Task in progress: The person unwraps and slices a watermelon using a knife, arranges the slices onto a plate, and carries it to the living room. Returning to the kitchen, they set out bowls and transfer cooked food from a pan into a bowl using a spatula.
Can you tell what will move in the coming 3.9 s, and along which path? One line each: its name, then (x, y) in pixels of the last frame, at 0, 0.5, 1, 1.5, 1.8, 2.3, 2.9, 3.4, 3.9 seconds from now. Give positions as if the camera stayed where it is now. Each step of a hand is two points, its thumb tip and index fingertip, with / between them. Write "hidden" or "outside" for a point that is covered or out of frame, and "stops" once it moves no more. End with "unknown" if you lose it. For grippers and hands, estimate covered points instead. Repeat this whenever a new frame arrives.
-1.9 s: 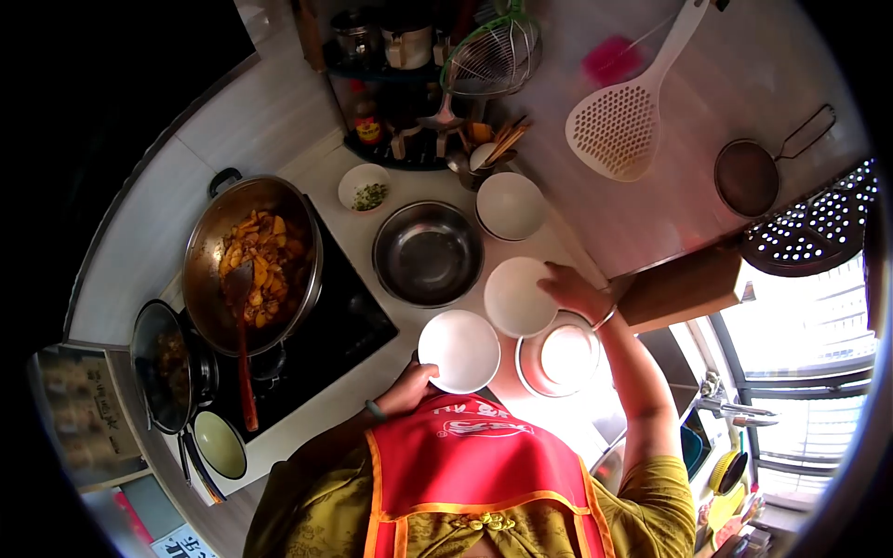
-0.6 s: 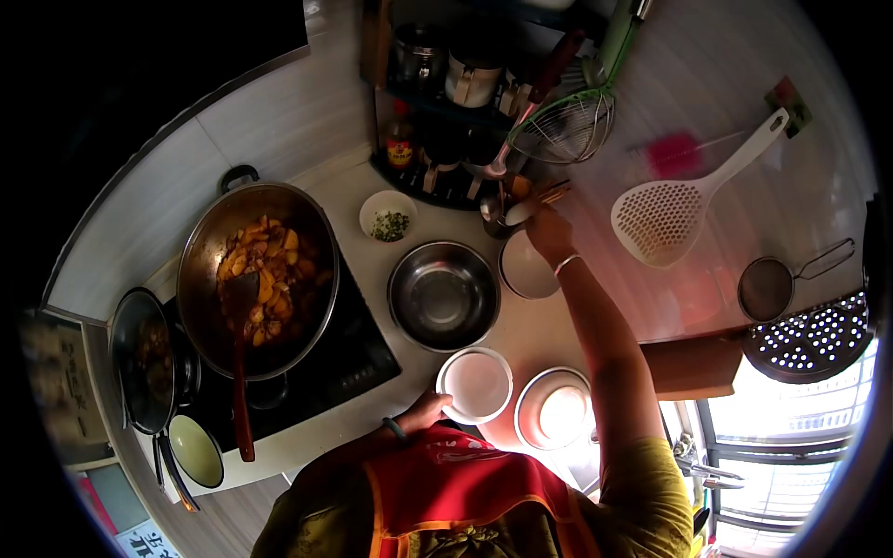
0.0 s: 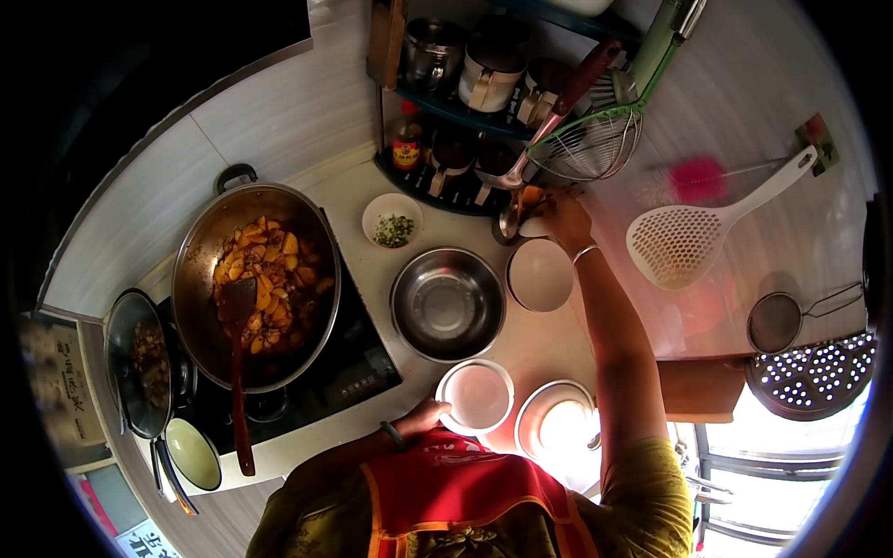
white ceramic bowl: (473, 400) (473, 400) (471, 399) (458, 396) (467, 395) (470, 394) (469, 394) (469, 456) (564, 553)
white bowl with red flowers: (477, 395) (477, 395) (476, 394) (465, 390) (476, 388) (476, 390) (473, 389) (480, 450) (563, 551)
white ceramic bowl: (540, 275) (540, 275) (540, 275) (540, 275) (540, 275) (540, 275) (548, 289) (586, 466) outside
white plastic serving spoon: (534, 226) (549, 215) (599, 282) (494, 403) (481, 406) (549, 298) (552, 310) (579, 481) outside
left hand: (456, 421)/(458, 416) (450, 422)/(454, 414) (452, 411)/(460, 405) (451, 384)/(459, 388) (455, 392)/(453, 387) (449, 398)/(452, 382) (452, 397)/(449, 387) (459, 461)/(464, 438) (551, 555)/(559, 542)
right hand: (548, 205)/(546, 194) (552, 196)/(554, 190) (647, 276)/(645, 264) (497, 391)/(501, 373) (487, 433)/(479, 426) (562, 298)/(565, 306) (559, 312)/(548, 309) (587, 489)/(577, 488) outside

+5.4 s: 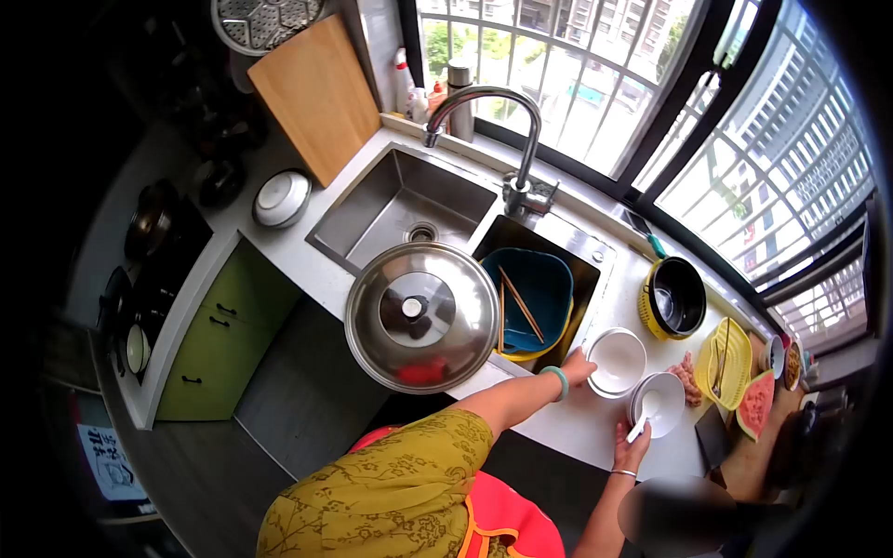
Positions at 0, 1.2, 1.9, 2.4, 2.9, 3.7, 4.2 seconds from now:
glass lid with blue handle: (114, 300) (114, 300) (114, 300) (114, 300) (109, 306) (187, 274) (391, 396)
left hand: (595, 365)/(588, 353) (161, 378)/(167, 373) (96, 338)/(93, 336) (101, 336)/(100, 337) (113, 345)/(107, 339) (154, 324)/(147, 307) (333, 340)/(346, 323)
right hand: (649, 421)/(637, 413) (168, 317)/(171, 320) (147, 271)/(148, 280) (100, 304)/(104, 304) (90, 315)/(92, 317) (137, 311)/(151, 313) (344, 415)/(343, 420)

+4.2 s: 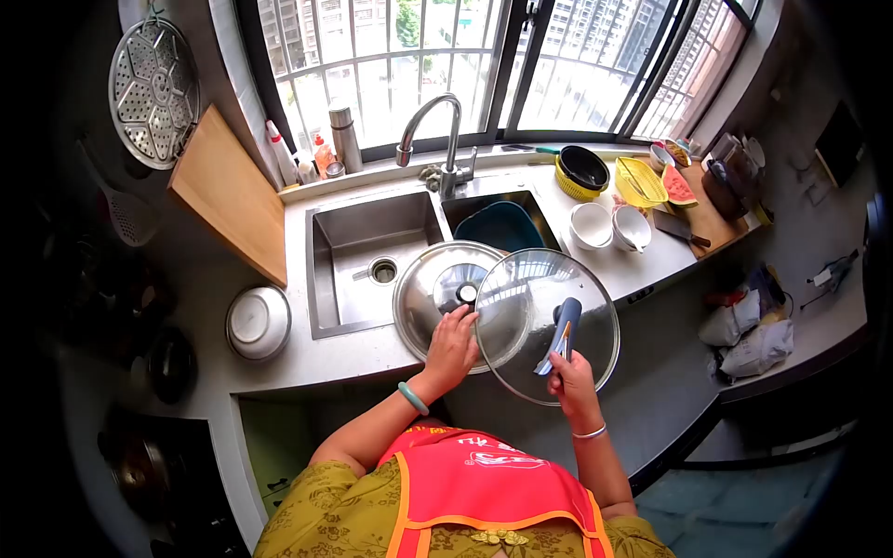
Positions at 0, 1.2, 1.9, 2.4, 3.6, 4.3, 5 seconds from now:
glass lid with blue handle: (547, 326) (514, 215) (516, 202) (516, 202) (516, 202) (516, 202) hidden
stainless steel wok lid: (460, 304) (410, 324) (402, 334) (388, 314) stops
stainless steel bowl: (169, 364) (169, 364) (169, 364) (169, 364) (169, 364) (163, 403) (162, 543)
left hand: (474, 341)/(476, 317) (411, 330)/(412, 313) (396, 346)/(386, 325) (291, 444)/(271, 431) (243, 550)/(234, 545) (171, 453)/(162, 453) outside
right hand: (554, 353)/(554, 361) (517, 219)/(520, 225) (536, 239)/(527, 245) (304, 342)/(304, 344) (184, 402)/(190, 405) (184, 389)/(185, 390) (128, 475)/(143, 487)

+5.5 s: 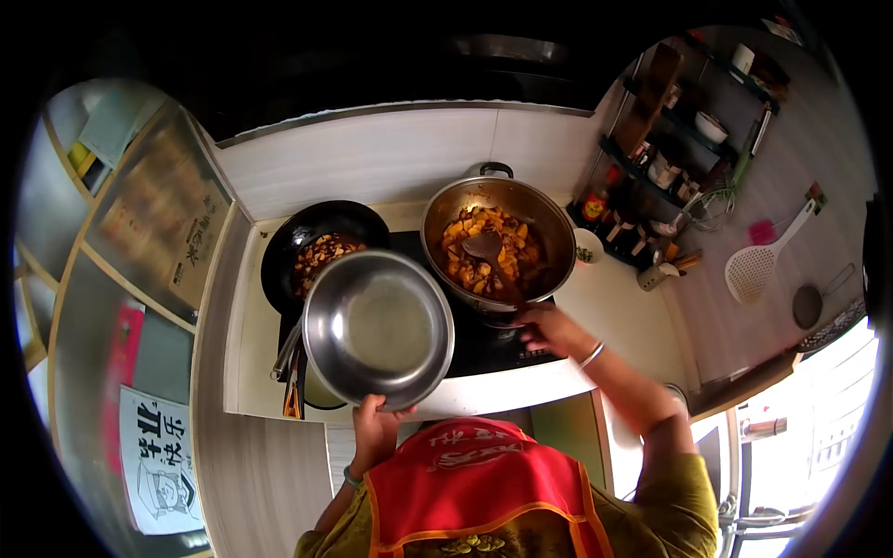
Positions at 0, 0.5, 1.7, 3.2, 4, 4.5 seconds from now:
stainless steel bowl: (378, 329) (415, 232) (412, 221) (421, 220) (419, 224) (458, 234)
red-brown wooden spatula: (505, 282) (572, 252) (544, 271) (536, 248) (538, 256) (537, 245)
left hand: (380, 394)/(398, 384) (403, 284)/(415, 280) (382, 232)/(370, 227) (384, 247)/(389, 250) (386, 246)/(379, 238) (429, 260)/(424, 254)
right hand: (523, 319)/(516, 312) (597, 243)/(606, 241) (577, 289)/(581, 290) (564, 256)/(576, 268) (572, 270)/(580, 285) (590, 264)/(604, 262)

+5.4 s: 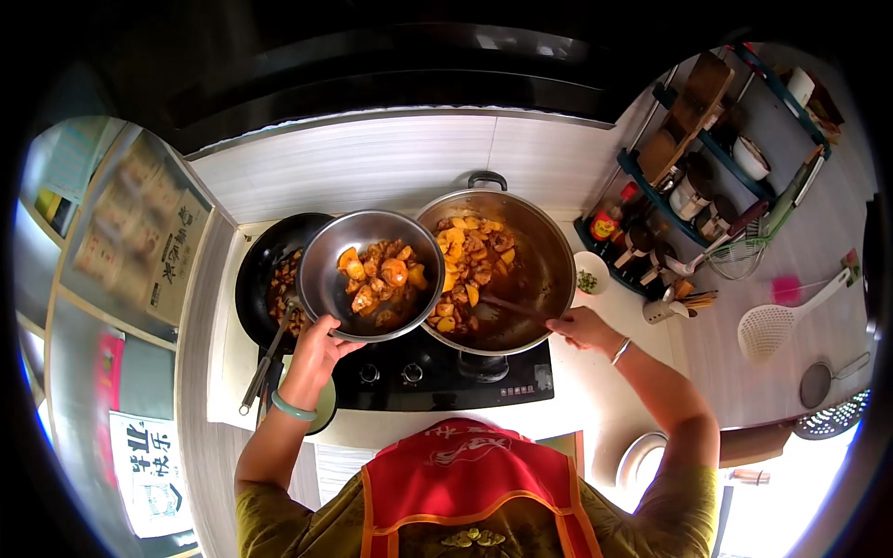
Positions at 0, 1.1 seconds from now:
stainless steel bowl: (371, 275) (396, 287)
red-brown wooden spatula: (516, 308) (542, 289)
left hand: (336, 320)/(343, 307) (358, 325)/(359, 306)
right hand: (548, 323)/(561, 337) (592, 334)/(599, 346)

